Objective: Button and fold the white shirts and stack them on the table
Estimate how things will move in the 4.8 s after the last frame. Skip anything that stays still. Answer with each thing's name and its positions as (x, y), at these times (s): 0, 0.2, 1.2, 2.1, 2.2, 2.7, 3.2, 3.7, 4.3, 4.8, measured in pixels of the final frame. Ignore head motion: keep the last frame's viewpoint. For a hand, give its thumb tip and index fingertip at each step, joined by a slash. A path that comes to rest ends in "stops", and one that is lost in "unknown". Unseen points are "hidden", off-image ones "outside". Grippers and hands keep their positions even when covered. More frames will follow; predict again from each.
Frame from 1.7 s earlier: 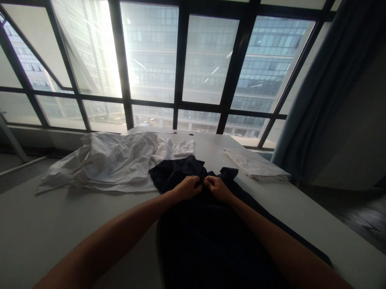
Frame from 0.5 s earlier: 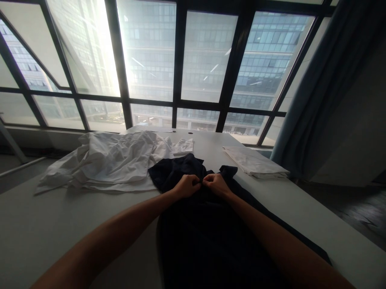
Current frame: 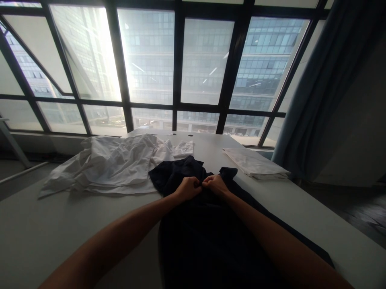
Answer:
left hand: (200, 188)/(199, 188) (200, 188)/(199, 189) (199, 190)/(201, 190) (193, 182)/(194, 181) (187, 180)/(191, 173) (200, 176)/(196, 182) (200, 180)/(202, 179) (200, 180)/(201, 179) (200, 183)/(199, 182) (200, 184)/(200, 182)
right hand: (203, 184)/(203, 185) (204, 185)/(203, 186) (205, 186)/(203, 187) (207, 184)/(208, 186) (208, 187)/(213, 189) (204, 177)/(206, 180) (204, 177)/(202, 179) (203, 179)/(202, 180) (203, 181)/(202, 183) (203, 181)/(202, 185)

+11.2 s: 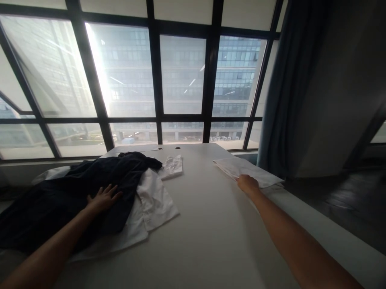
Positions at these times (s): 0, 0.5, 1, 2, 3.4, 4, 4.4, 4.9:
dark navy shirt: (81, 197) (50, 235) stops
white long-sleeved shirt: (249, 172) (203, 166) (194, 193) (206, 241) (182, 251) (184, 242) (181, 248) (181, 248)
left hand: (120, 192)/(118, 186) (179, 182)/(168, 167) (158, 207)/(155, 205) (155, 207)/(152, 210) (158, 188)/(143, 195) (177, 202)/(175, 208) (178, 207)/(176, 213) (179, 209)/(178, 211)
right hand: (235, 179)/(236, 181) (220, 133)/(215, 146) (244, 164)/(240, 174) (234, 184)/(233, 182) unknown

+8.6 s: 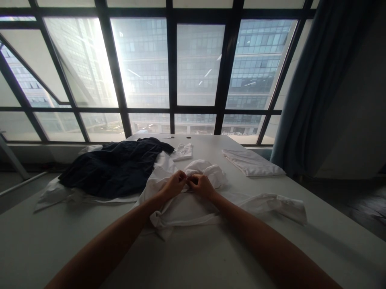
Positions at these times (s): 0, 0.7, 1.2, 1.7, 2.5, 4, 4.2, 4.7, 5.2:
right hand: (187, 181)/(187, 183) (187, 182)/(187, 185) (189, 182)/(187, 183) (193, 175)/(195, 181) (193, 182)/(193, 180) (194, 181)/(188, 180) (193, 183)/(187, 183) (191, 181)/(189, 182) (188, 182)/(186, 183)

